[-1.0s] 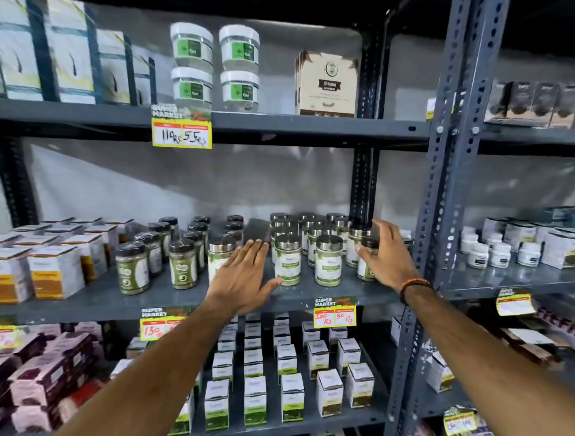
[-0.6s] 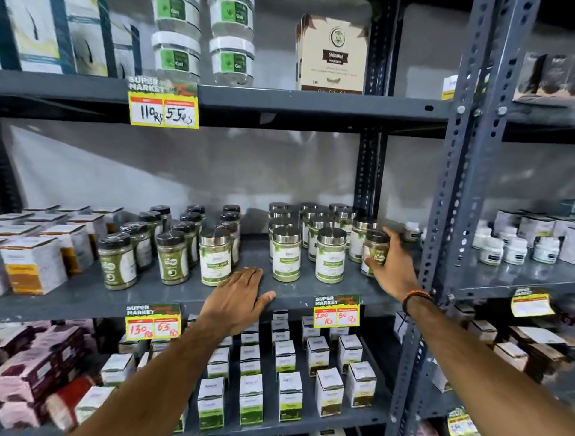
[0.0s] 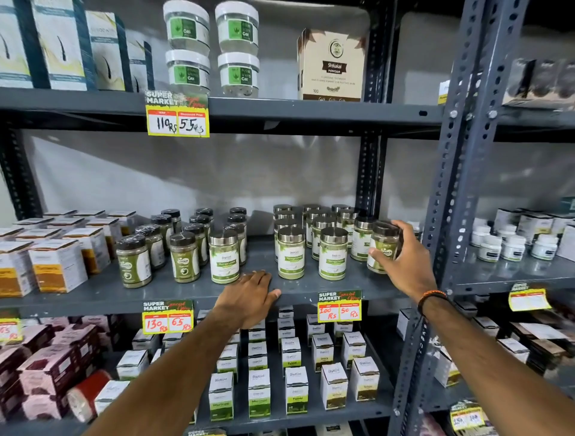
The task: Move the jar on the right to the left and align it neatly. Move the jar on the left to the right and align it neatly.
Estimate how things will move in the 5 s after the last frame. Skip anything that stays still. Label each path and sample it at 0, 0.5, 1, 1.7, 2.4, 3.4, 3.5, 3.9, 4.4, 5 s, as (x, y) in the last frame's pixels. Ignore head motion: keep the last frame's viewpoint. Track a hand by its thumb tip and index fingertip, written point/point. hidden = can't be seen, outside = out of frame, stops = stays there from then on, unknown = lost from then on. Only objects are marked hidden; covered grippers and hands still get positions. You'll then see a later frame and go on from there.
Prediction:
dark-lidded jar with olive green label: (384, 247) (285, 248) (162, 264) (149, 269) stops
silver-lidded jar with white and green label: (225, 256) (225, 256) (225, 256) (225, 256) (225, 256) (307, 230) (335, 232) (377, 255) (375, 252) (375, 248)
left hand: (279, 289)/(269, 273) (215, 264)/(211, 236) (104, 288)/(95, 268) (104, 302)/(105, 283) (108, 302)/(105, 285) (224, 264)/(220, 237) (250, 269)/(243, 246) (274, 285)/(263, 271) stops
right hand: (371, 252)/(391, 222) (269, 250)/(290, 210) (142, 275)/(168, 233) (134, 283)/(162, 235) (213, 263)/(236, 229) (296, 250)/(326, 201) (326, 250)/(355, 203) (370, 269)/(392, 231) (364, 277)/(388, 256) (361, 273)/(376, 261)

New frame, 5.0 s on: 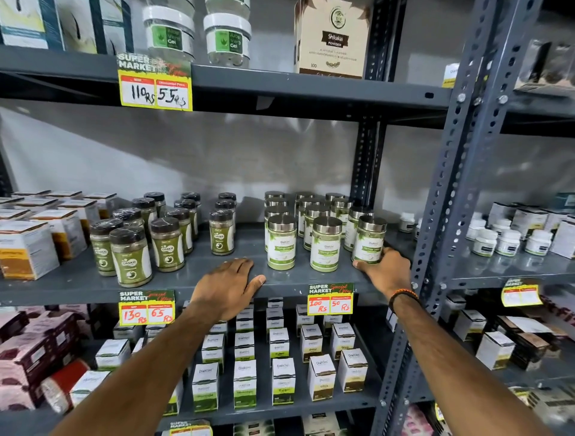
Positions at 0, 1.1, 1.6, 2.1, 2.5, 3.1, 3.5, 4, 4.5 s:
dark-lidded jar with olive green label: (130, 256) (130, 256) (130, 256) (129, 258) (151, 250) (212, 245) (219, 244) stops
left hand: (261, 276)/(251, 260) (238, 249)/(227, 212) (77, 270)/(63, 244) (79, 285)/(77, 270) stops
right hand: (354, 265)/(369, 253) (297, 246)/(314, 226) (133, 264)/(150, 225) (112, 260)/(128, 229) (140, 251)/(153, 225) (201, 251)/(220, 220) (201, 271)/(218, 261) stops

